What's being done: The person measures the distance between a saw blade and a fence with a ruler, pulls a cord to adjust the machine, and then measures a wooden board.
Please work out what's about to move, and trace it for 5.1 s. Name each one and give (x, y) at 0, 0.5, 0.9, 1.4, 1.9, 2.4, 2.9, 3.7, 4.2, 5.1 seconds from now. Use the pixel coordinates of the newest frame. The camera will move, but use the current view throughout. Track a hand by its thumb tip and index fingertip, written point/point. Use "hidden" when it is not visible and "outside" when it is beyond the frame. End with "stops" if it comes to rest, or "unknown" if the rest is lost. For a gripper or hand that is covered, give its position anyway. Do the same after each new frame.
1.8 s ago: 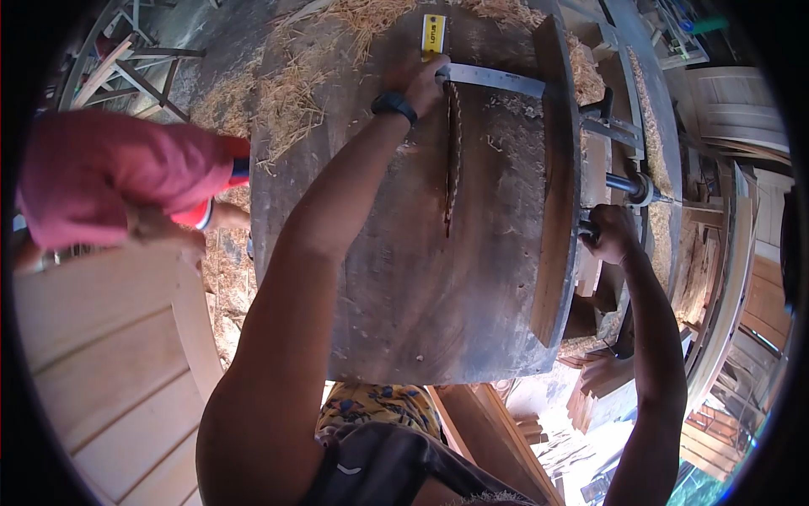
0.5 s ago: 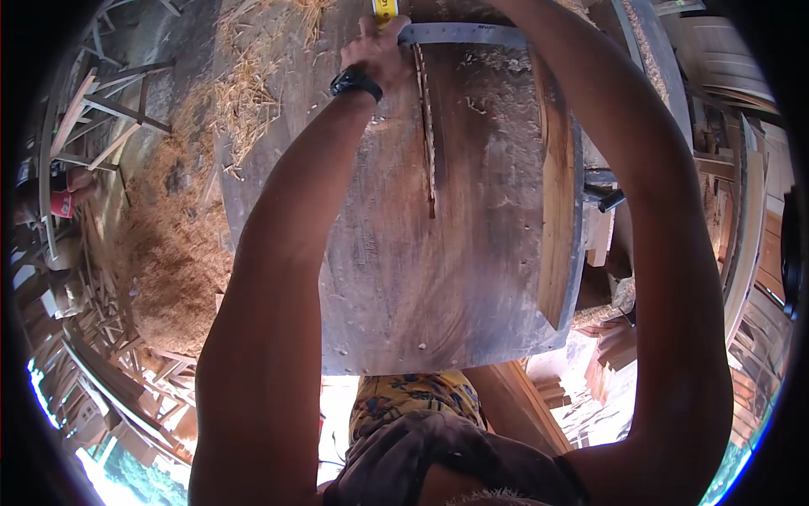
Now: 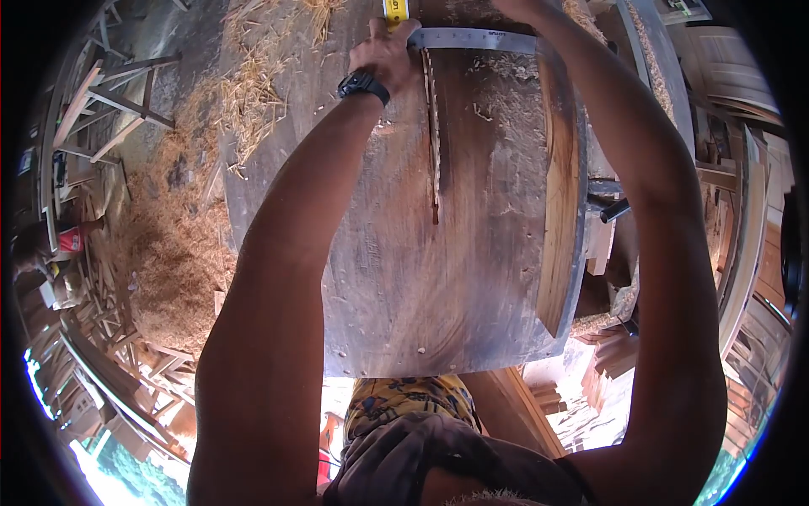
right hand: outside outside outside (457, 32)/(457, 1) (439, 39)/outside (482, 6)/outside outside outside unknown

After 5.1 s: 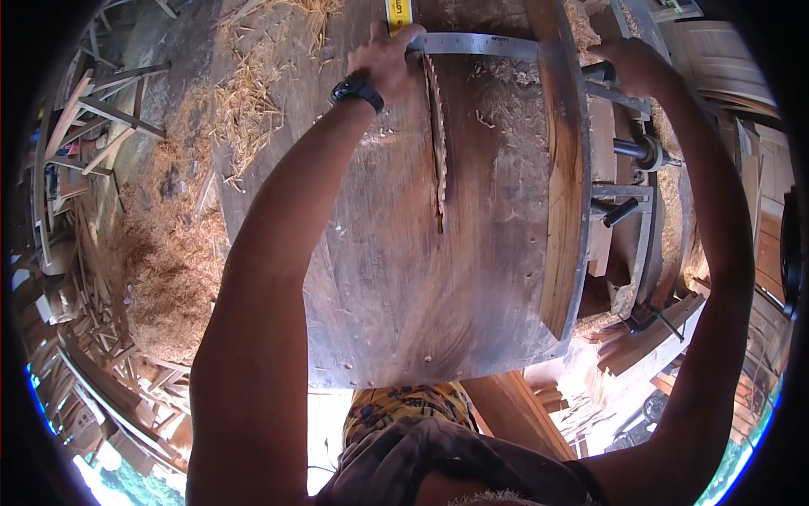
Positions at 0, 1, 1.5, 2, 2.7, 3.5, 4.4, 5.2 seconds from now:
try square with yellow handle: (442, 43) (450, 42) (449, 43) (446, 41) (319, 149) hidden hidden hidden
metal T-handle screw: hidden hidden hidden hidden hidden (393, 365) (393, 365) (412, 357)
black fence locking lever: (604, 71) (606, 74) (605, 76) (613, 78) (628, 83) hidden hidden hidden
left hand: (415, 52)/(420, 31) (417, 54)/(422, 30) (415, 53)/(421, 28) (412, 61)/(412, 39) (360, 179)/(342, 144) (367, 438)/(355, 420) (350, 463)/(340, 457) (214, 391)/(211, 389)
right hand: (619, 72)/(598, 47) (616, 69)/(603, 50) (610, 72)/(592, 56) (592, 57)/(607, 60) (540, 385)/(569, 365) (456, 446)/(459, 431) (399, 375)/(394, 366) (418, 364)/(419, 354)

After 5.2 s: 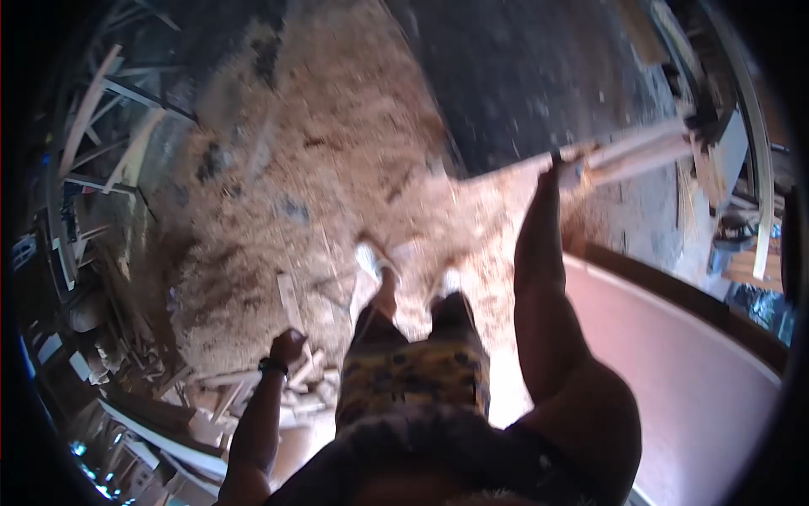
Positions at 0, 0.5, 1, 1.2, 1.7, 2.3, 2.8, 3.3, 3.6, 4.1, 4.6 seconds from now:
bent metal crank rod: (398, 190) (398, 190) (410, 173) (406, 179) (415, 193) (411, 196) (405, 195) (413, 209) (409, 202) stops
left hand: (309, 334)/(302, 337) (385, 225)/(378, 219) (404, 202)/(402, 192) (398, 203)/(395, 198) (406, 209)/(405, 206) (409, 207)/(414, 211) (400, 200)/(403, 206) (404, 225)/(402, 216) (393, 209)/(389, 203) (383, 208)/(380, 201) (385, 206)/(381, 200)
right hand: (583, 153)/(573, 158) (563, 154)/(562, 163) (574, 195)/(586, 180) (582, 203)/(586, 191) (451, 183)/(450, 184) (427, 168)/(421, 178) (421, 175)/(423, 183) (408, 174)/(410, 178) (427, 182)/(424, 186) stops

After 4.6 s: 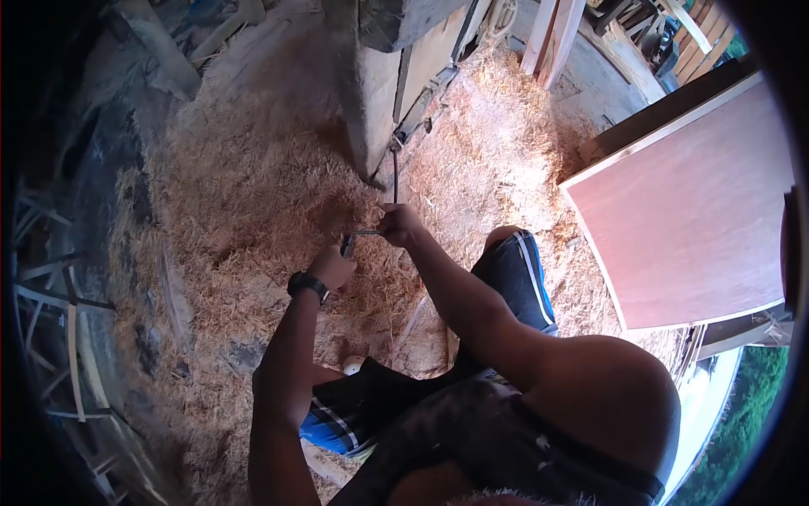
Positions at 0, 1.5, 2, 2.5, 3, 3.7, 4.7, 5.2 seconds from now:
bent metal crank rod: (372, 231) (365, 221) (345, 221) (349, 207) (348, 207) (365, 214) (348, 211) (368, 223)
left hand: (345, 266)/(334, 262) (361, 267)/(353, 266) (349, 249)/(337, 245) (335, 244)/(326, 240) (334, 245)/(324, 241) (368, 255)/(365, 254) (312, 237)/(308, 237) (359, 263)/(351, 257)
right hand: (374, 195)/(379, 198) (356, 166)/(360, 175) (349, 191)/(350, 189) outside outside (341, 152)/(338, 168) (369, 173)/(378, 174) (354, 157)/(349, 166)

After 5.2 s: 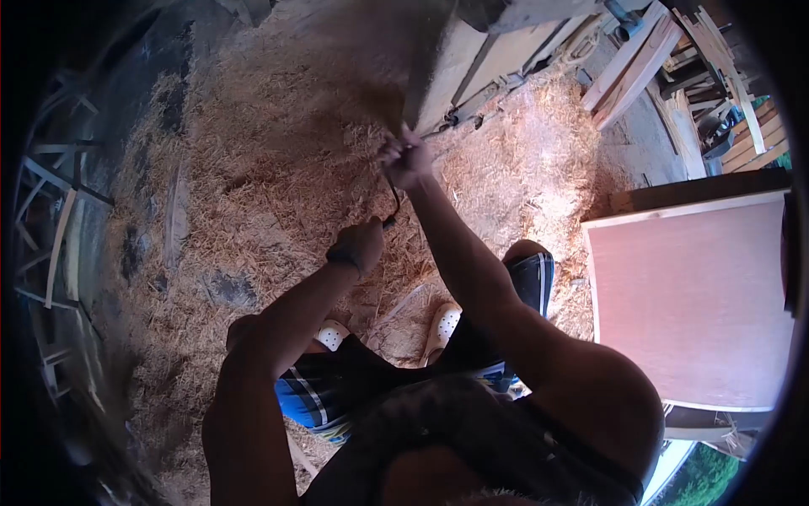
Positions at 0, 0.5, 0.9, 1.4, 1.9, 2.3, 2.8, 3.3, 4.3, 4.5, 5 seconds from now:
bent metal crank rod: (394, 194) (389, 193) (387, 190) (382, 194) (385, 184) (381, 184) (386, 180) (381, 176) (382, 184) (393, 192) (387, 184)
left hand: (373, 229)/(367, 221) (367, 226)/(361, 225) (366, 228)/(362, 221) (362, 217)/(355, 220) (349, 208)/(342, 208) (349, 211)/(343, 211) (344, 203)/(336, 202) (352, 199)/(345, 200) (366, 210)/(358, 214) (366, 222)/(363, 225) (352, 210)/(350, 209)
right hand: (402, 126)/(395, 132) (394, 136)/(392, 143) (384, 132)/(383, 139) (405, 141)/(397, 146) (416, 151)/(414, 159) (411, 141)/(416, 150) (410, 155)/(411, 159) (407, 149)/(409, 153) (389, 142)/(387, 145) (413, 125)/(406, 130) (421, 134)/(420, 139)

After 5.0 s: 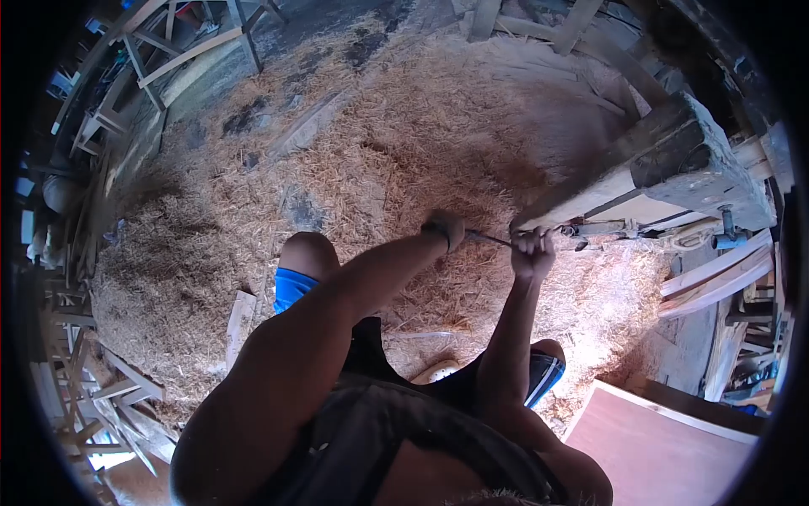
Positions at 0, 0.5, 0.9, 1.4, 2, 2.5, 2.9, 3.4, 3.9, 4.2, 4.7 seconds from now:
left hand: (458, 238)/(456, 236) (456, 238)/(449, 236) (455, 255)/(453, 247) (471, 271)/(473, 258) (478, 266)/(468, 249) (482, 232)/(468, 218) (472, 258)/(459, 250) (473, 258)/(460, 251) (474, 257)/(467, 247) (483, 259)/(475, 255) (482, 260)/(476, 259)
right hand: (543, 224)/(540, 227) (538, 229)/(535, 235) (549, 212)/(540, 219) (517, 207)/(518, 213) (547, 225)/(547, 236) (508, 226)/(509, 223) (539, 222)/(538, 222) (527, 206)/(528, 209) (542, 217)/(541, 226) (519, 203)/(519, 211) (517, 209)/(518, 214)

